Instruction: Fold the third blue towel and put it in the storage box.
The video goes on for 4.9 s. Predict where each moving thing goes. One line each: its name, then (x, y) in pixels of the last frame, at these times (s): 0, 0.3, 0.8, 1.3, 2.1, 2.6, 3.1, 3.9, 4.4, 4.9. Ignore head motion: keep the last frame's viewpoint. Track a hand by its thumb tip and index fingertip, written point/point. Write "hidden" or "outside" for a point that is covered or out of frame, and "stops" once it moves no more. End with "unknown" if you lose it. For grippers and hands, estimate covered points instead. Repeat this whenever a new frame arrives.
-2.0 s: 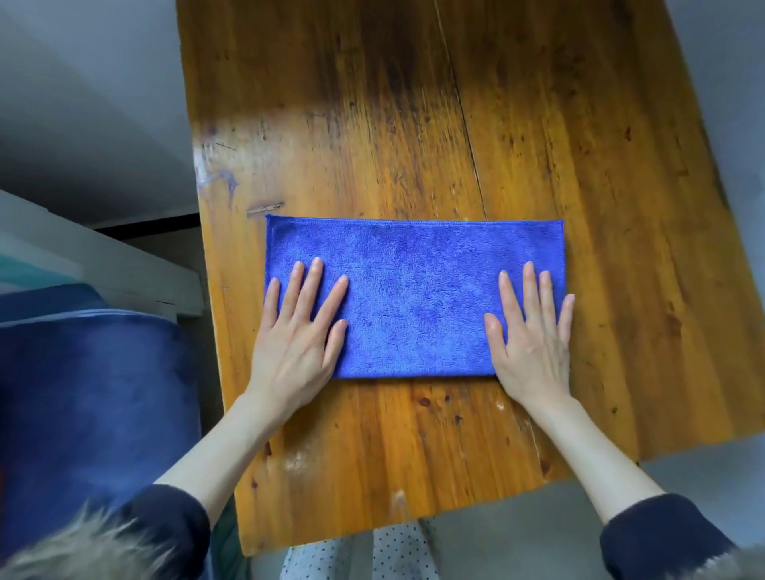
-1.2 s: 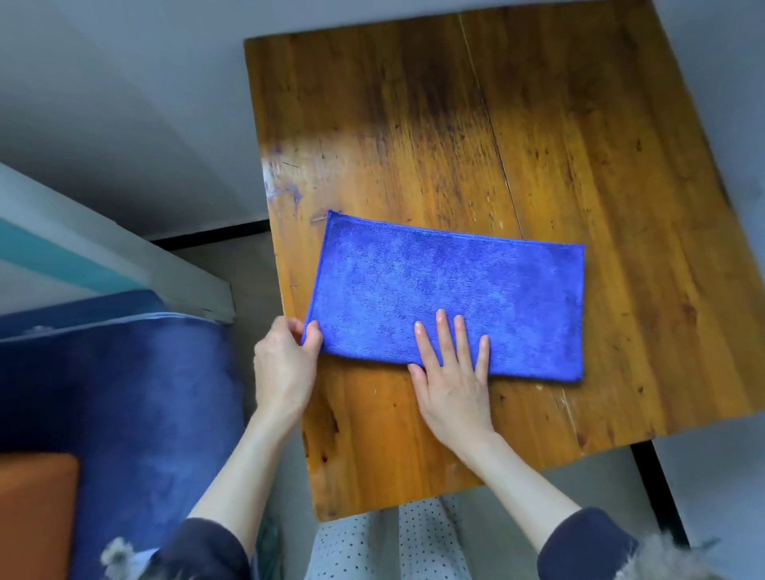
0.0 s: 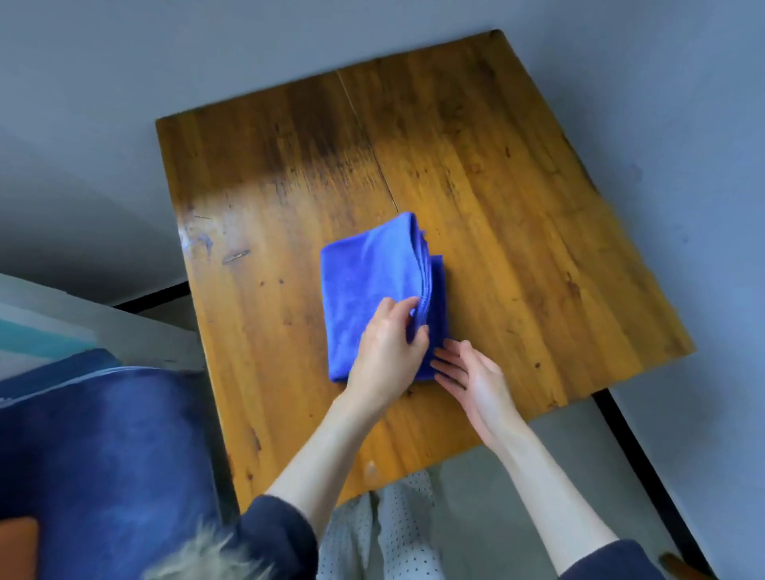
blue towel: (378, 293) (391, 308) (390, 311) (389, 314) (389, 314) (389, 314) (389, 314) (387, 344) (352, 417) outside
left hand: (418, 321)/(411, 294) (426, 379)/(419, 343) (332, 382)/(354, 343) (321, 393)/(353, 353) (372, 302)/(374, 269) (371, 332)/(372, 300) (348, 340)/(359, 317) (345, 345)/(331, 332) (296, 434)/(289, 409) outside
right hand: (460, 342)/(439, 340) (449, 315)/(440, 341) (433, 335)/(434, 345) (431, 326)/(433, 333) (402, 289)/(408, 255) (403, 335)/(407, 300) (433, 332)/(439, 311) (425, 333)/(434, 332) (411, 401)/(402, 372) outside/(85, 562)

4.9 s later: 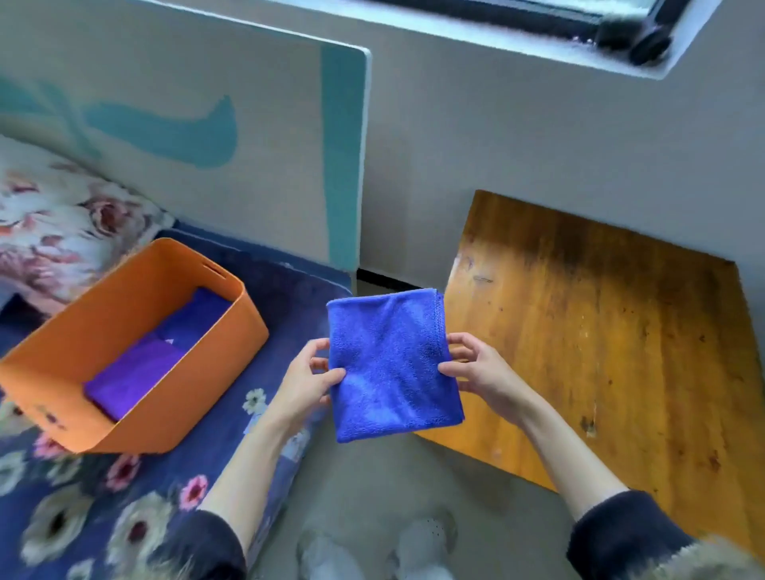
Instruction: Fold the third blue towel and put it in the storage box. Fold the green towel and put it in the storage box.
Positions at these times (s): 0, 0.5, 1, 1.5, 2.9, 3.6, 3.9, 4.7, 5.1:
blue towel: (392, 364) (157, 383) (130, 307) (172, 313) (165, 313) (165, 313) (165, 313) hidden hidden
left hand: (343, 372)/(344, 345) (121, 411)/(107, 385) (116, 342)/(100, 331) (174, 342)/(166, 337) (207, 347)/(173, 322) (105, 310)/(94, 287) (124, 320)/(128, 282) outside unknown
right hand: (438, 368)/(433, 344) (220, 366)/(209, 349) (171, 291)/(162, 283) (200, 301)/(197, 292) (230, 331)/(189, 307) (153, 293)/(154, 260) (177, 315)/(200, 273) outside unknown

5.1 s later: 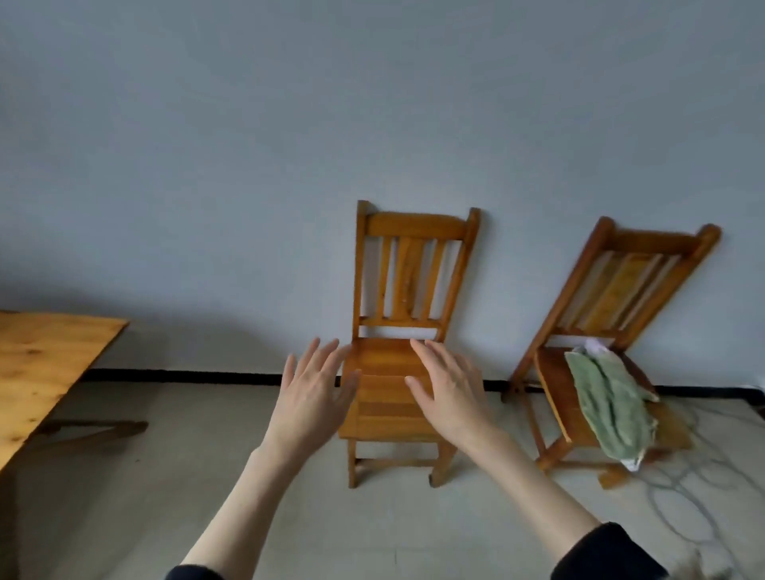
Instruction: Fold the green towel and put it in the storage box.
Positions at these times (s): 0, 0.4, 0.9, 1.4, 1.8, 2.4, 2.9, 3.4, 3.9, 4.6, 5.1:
green striped towel: (611, 403) (611, 403) (611, 403) (611, 403) (611, 403) (621, 401) (655, 372) (713, 311) outside (731, 300) (625, 317)
pink towel: (596, 348) (596, 348) (596, 348) (596, 348) (596, 348) (596, 348) (596, 348) (698, 400) outside outside hidden
left hand: (356, 368)/(350, 341) (548, 364)/(542, 342) (643, 327)/(634, 316) (672, 348)/(662, 342) (646, 384)/(639, 371) (626, 387)/(624, 376) (655, 349)/(654, 344) (701, 279)/(702, 277) outside (744, 216)/(732, 215) (686, 177)/(688, 190)
right hand: (406, 371)/(411, 333) (594, 385)/(602, 356) (697, 338)/(698, 320) (717, 353)/(713, 342) (662, 378)/(658, 373) (640, 378)/(641, 381) (677, 340)/(668, 338) (722, 272)/(713, 269) outside (736, 204)/(732, 205) (641, 261)/(637, 267)

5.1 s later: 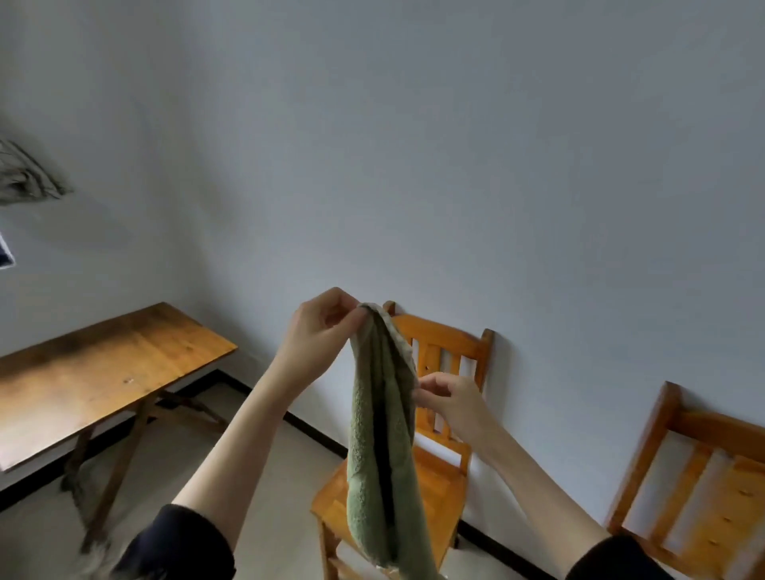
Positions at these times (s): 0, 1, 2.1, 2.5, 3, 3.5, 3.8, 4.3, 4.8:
green striped towel: (382, 442) (98, 428) (6, 393) outside (32, 335) (51, 343) (82, 351) (77, 358) (75, 369)
left hand: (364, 308)/(363, 320) (30, 324)/(38, 325) outside outside outside outside outside outside outside/(3, 349)
right hand: (407, 390)/(407, 395) (97, 364)/(103, 375) outside (7, 302)/(10, 309) (54, 295)/(63, 297) (86, 283)/(100, 284) (117, 291)/(122, 293) (114, 295)/(131, 297) (119, 308)/(124, 309)

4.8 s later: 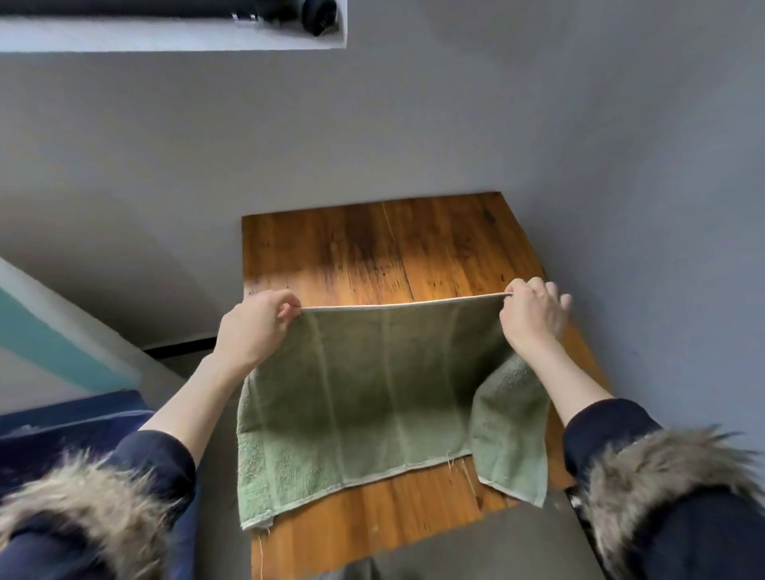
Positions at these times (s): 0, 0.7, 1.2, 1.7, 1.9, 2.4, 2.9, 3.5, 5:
green striped towel: (392, 395) (391, 383) (390, 382) (389, 371) (394, 378) (382, 369) (394, 379) (376, 376) (409, 366)
left hand: (295, 302)/(299, 302) (254, 350)/(255, 331) (271, 340)/(263, 333) (292, 333)/(290, 316) (301, 339)/(299, 323) (225, 297)/(222, 300) (229, 377)/(237, 381) (211, 447)/(210, 459) (439, 382)/(438, 360)
right hand: (514, 291)/(515, 289) (372, 335)/(381, 314) (322, 368)/(336, 337) (326, 367)/(337, 344) (327, 367)/(338, 342) (328, 368)/(338, 340) (327, 368)/(337, 339) (328, 366)/(337, 336) (552, 356)/(553, 360)

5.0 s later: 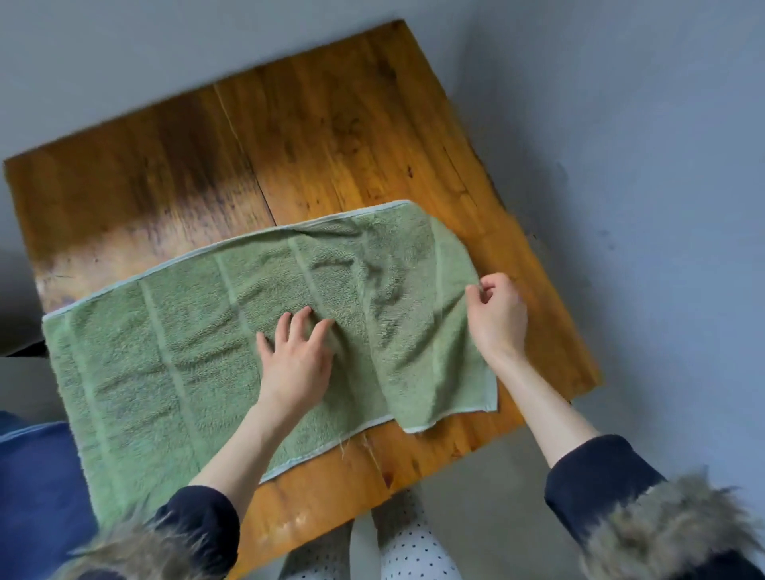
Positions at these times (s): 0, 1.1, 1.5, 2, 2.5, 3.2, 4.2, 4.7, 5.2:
green striped towel: (275, 341) (343, 339) (377, 332) (385, 330) (368, 340) (408, 316) (232, 458) (246, 425) (284, 384)
left hand: (325, 348)/(326, 316) (424, 211)/(432, 209) (459, 209)/(528, 194) (501, 249)/(504, 230) (448, 252)/(478, 256) (468, 114)/(474, 114) (85, 227)/(101, 230) (68, 398)/(71, 402) (106, 390)/(127, 385)
right hand: (475, 282)/(477, 286) (561, 264)/(560, 269) (587, 261)/(582, 259) (604, 295)/(596, 288) (606, 307)/(596, 305) (662, 234)/(650, 253) (450, 451)/(445, 443) (263, 567)/(264, 557) (261, 560)/(272, 547)

